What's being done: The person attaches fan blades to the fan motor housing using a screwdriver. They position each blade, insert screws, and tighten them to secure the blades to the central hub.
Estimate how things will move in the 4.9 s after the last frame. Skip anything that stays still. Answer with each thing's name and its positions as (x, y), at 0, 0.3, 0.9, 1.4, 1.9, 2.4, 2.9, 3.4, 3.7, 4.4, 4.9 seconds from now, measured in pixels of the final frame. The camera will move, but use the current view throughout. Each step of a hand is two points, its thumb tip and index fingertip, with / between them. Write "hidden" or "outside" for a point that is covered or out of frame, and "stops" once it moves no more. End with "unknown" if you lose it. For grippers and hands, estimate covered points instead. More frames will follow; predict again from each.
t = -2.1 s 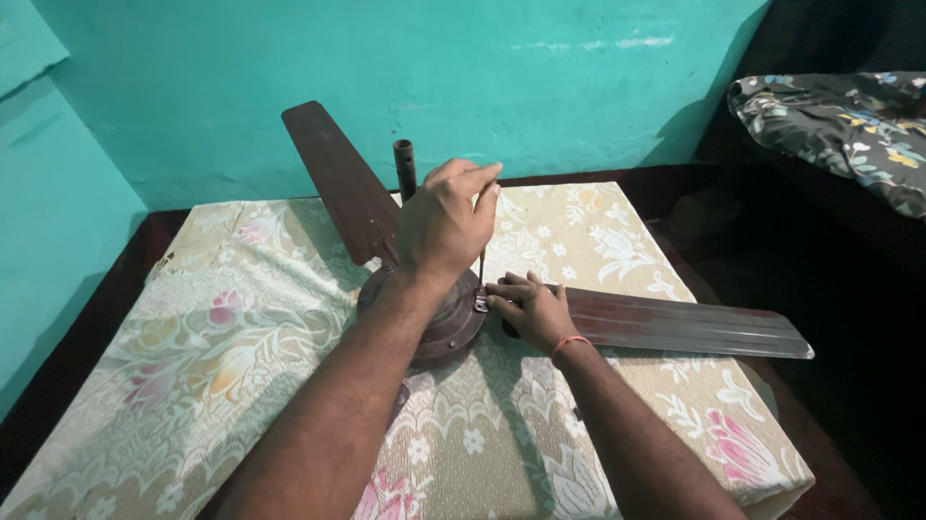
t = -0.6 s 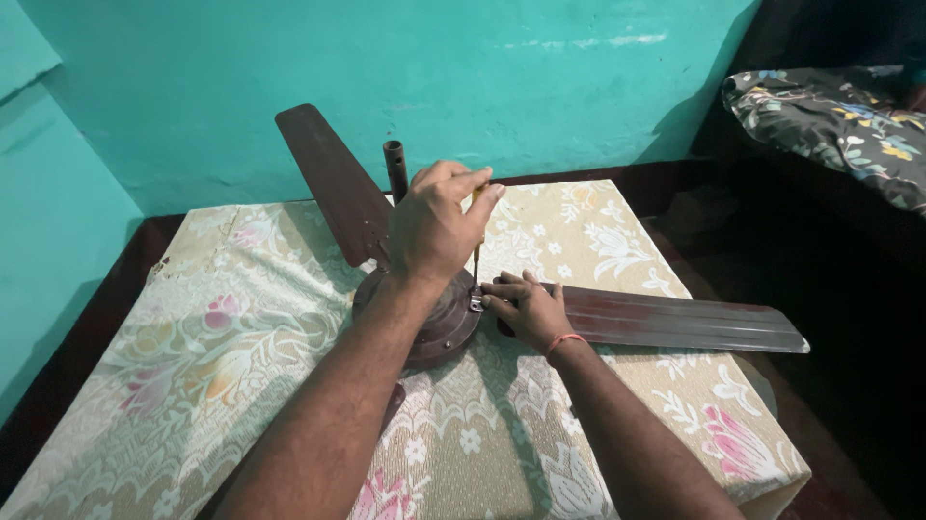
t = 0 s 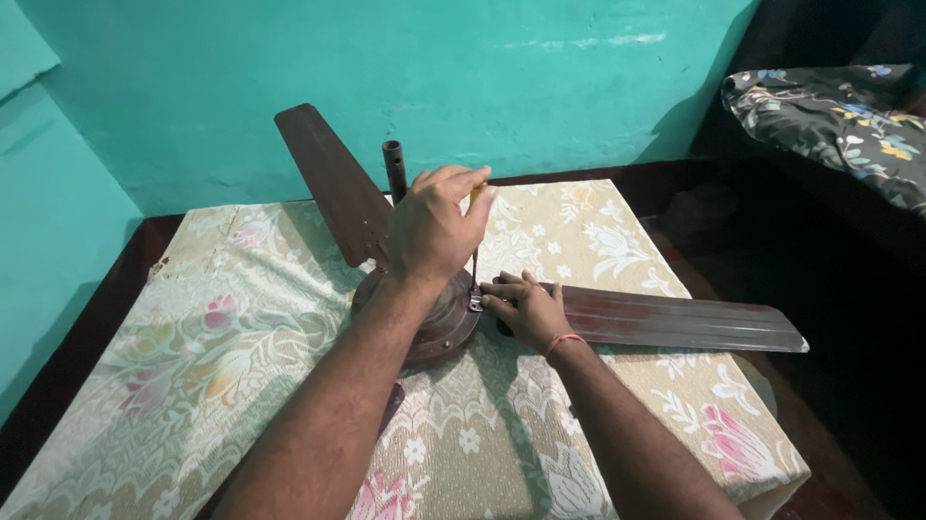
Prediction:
dark brown fan blade: (653, 319) (652, 320) (653, 320) (651, 318) (649, 318) (649, 320) (650, 320) (659, 290) (664, 288) (660, 297) (662, 297)
right hand: (483, 302)/(482, 290) (485, 304)/(482, 290) (484, 301)/(483, 290) (485, 321)/(496, 283) (488, 336)/(488, 287) (489, 340)/(480, 292) (525, 329)/(485, 285) (526, 317)/(484, 285) stops

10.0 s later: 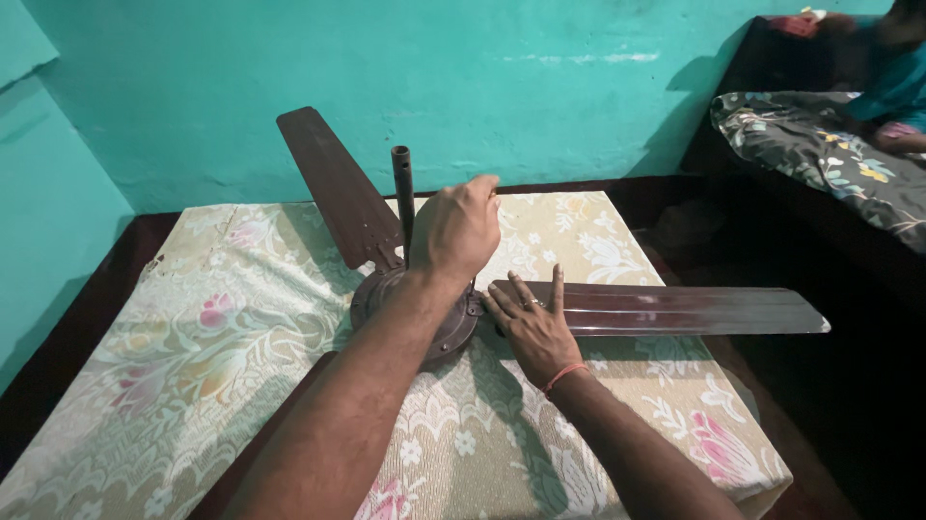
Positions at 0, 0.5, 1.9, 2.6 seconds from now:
left hand: (494, 200)/(491, 184) (500, 201)/(498, 179) (510, 208)/(511, 180) (507, 217)/(508, 172)

